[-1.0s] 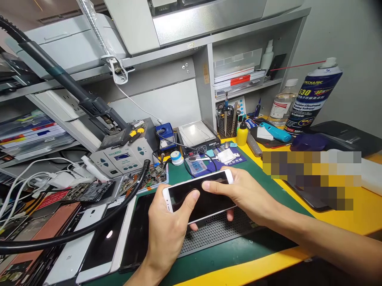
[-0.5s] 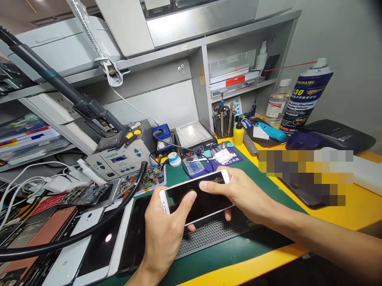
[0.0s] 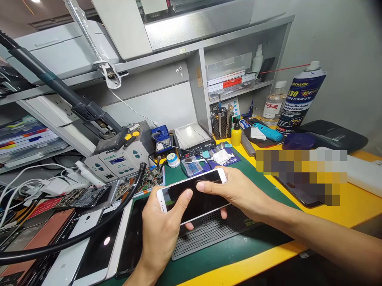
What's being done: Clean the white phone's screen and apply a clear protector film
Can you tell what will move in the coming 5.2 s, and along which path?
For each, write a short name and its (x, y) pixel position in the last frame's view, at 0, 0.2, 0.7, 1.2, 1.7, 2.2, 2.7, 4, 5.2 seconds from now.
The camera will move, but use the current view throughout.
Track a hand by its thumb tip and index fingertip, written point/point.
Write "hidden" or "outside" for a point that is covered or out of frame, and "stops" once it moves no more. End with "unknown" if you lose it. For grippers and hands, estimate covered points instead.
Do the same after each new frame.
white smartphone: (194, 196) (193, 193) (198, 189) (198, 189) (199, 192) (199, 197) (199, 198) (202, 199) (201, 209)
left hand: (193, 189)/(179, 191) (186, 186)/(176, 187) (170, 188)/(175, 187) (170, 188)/(176, 185) (179, 188)/(180, 187) (181, 191)/(184, 184) (182, 193)/(185, 181) (185, 223)/(179, 189) (170, 231)/(176, 206)
right hand: (196, 186)/(200, 184) (199, 185)/(201, 189) (203, 185)/(203, 184) (204, 184)/(205, 184) (203, 185)/(202, 186) (203, 190)/(204, 189) (202, 191)/(201, 188) (206, 191)/(210, 191) (214, 169)/(223, 182)

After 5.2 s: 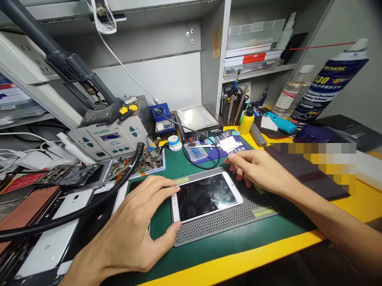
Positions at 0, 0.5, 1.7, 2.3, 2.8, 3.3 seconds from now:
left hand: (173, 219)/(181, 193) (163, 208)/(179, 201) (150, 181)/(154, 181) (148, 180)/(152, 175) (146, 178)/(149, 174) (158, 191)/(165, 189)
right hand: (224, 156)/(231, 171) (227, 154)/(230, 169) (237, 157)/(254, 167) (234, 155)/(253, 168) (231, 155)/(250, 170) (235, 150)/(253, 164)

